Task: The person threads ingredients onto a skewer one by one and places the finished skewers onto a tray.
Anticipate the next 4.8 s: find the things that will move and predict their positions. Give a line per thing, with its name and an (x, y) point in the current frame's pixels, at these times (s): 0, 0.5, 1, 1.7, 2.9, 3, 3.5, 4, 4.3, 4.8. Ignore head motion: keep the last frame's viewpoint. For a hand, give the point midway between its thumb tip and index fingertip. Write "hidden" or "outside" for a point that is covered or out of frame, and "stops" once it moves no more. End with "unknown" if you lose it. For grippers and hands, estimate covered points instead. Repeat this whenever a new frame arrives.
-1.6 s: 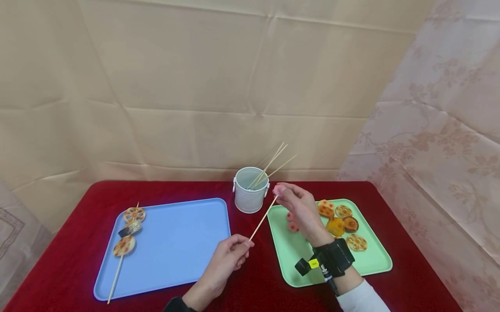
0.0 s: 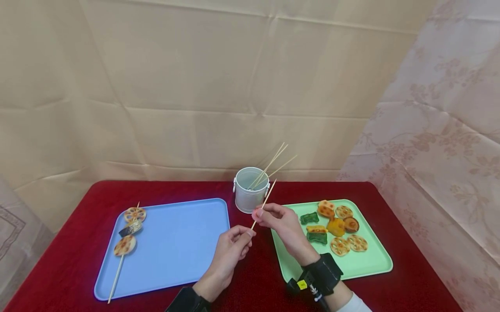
pink meatball: (257, 214) (255, 219) (253, 220) (251, 222) (249, 222) (249, 222) (251, 222) (252, 223) stops
pink meatball: (294, 227) (294, 227) (294, 227) (294, 227) (294, 223) (293, 223) (287, 223) (283, 221) (282, 213) (282, 198)
right hand: (258, 209) (254, 214) (271, 206) (292, 221) (292, 222) (291, 221) (286, 219) (282, 220) (280, 211) (282, 196)

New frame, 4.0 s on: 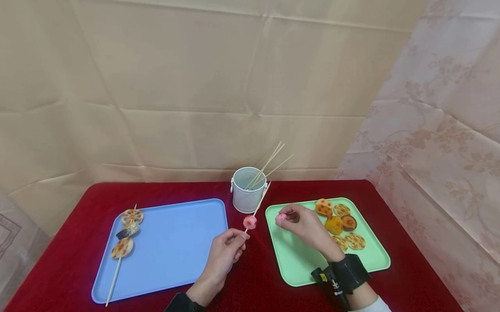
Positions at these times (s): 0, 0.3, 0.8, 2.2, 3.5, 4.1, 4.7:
pink meatball: (280, 220) (279, 212) (279, 197) (277, 188) (261, 213) (258, 217) (256, 219)
right hand: (279, 220) (277, 210) (279, 195) (280, 184) (261, 211) (259, 213) (279, 199)

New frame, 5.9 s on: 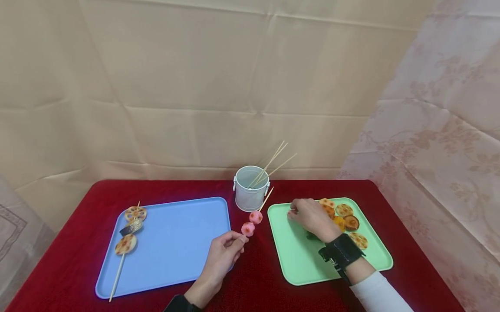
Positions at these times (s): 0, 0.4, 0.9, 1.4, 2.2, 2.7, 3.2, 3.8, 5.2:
pink meatball: (291, 215) (291, 213) (291, 211) (287, 213) (284, 201) (284, 190) (281, 191) (280, 193) (269, 209)
right hand: (290, 213) (290, 214) (289, 210) (285, 213) (283, 198) (285, 189) (283, 188) (282, 192) (269, 208)

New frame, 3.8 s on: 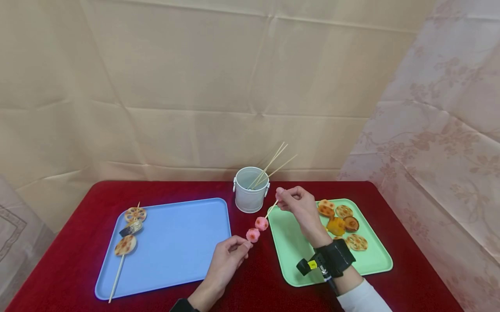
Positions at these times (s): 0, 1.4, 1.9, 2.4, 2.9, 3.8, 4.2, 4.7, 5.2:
wooden skewer: (249, 241) (253, 240) (248, 243) (221, 237) (185, 238) (151, 246) stops
pink meatball: (253, 235) (255, 236) (250, 239) (223, 230) (187, 229) (152, 237) (151, 239) stops
pink meatball: (262, 224) (262, 223) (256, 226) (228, 217) (192, 216) (154, 226) stops
pink meatball: (280, 194) (269, 210) (262, 214) (233, 204) (196, 203) (156, 214) stops
left hand: (252, 246) (255, 247) (250, 250) (223, 243) (187, 241) (153, 253) (150, 252) (202, 218) (225, 209)
right hand: (281, 193) (269, 209) (271, 207) (284, 206) (282, 206) (281, 207) (281, 208) (286, 200) (287, 174)

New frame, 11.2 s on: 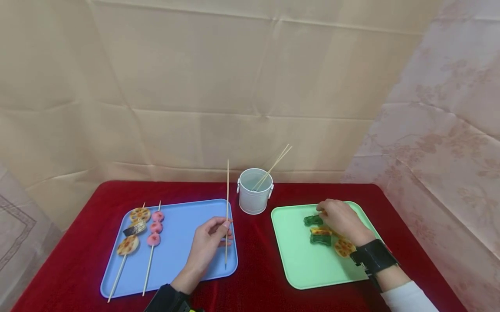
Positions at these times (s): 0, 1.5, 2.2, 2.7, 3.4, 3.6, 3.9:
wooden skewer: (227, 214) (234, 221) (239, 224) (248, 234) (252, 238) stops
green pepper piece: (313, 220) (299, 208) (280, 204) (282, 194) stops
left hand: (232, 222) (236, 229) (240, 235) (248, 244) (251, 248) stops
right hand: (318, 213) (308, 208) (287, 201) (288, 193) stops

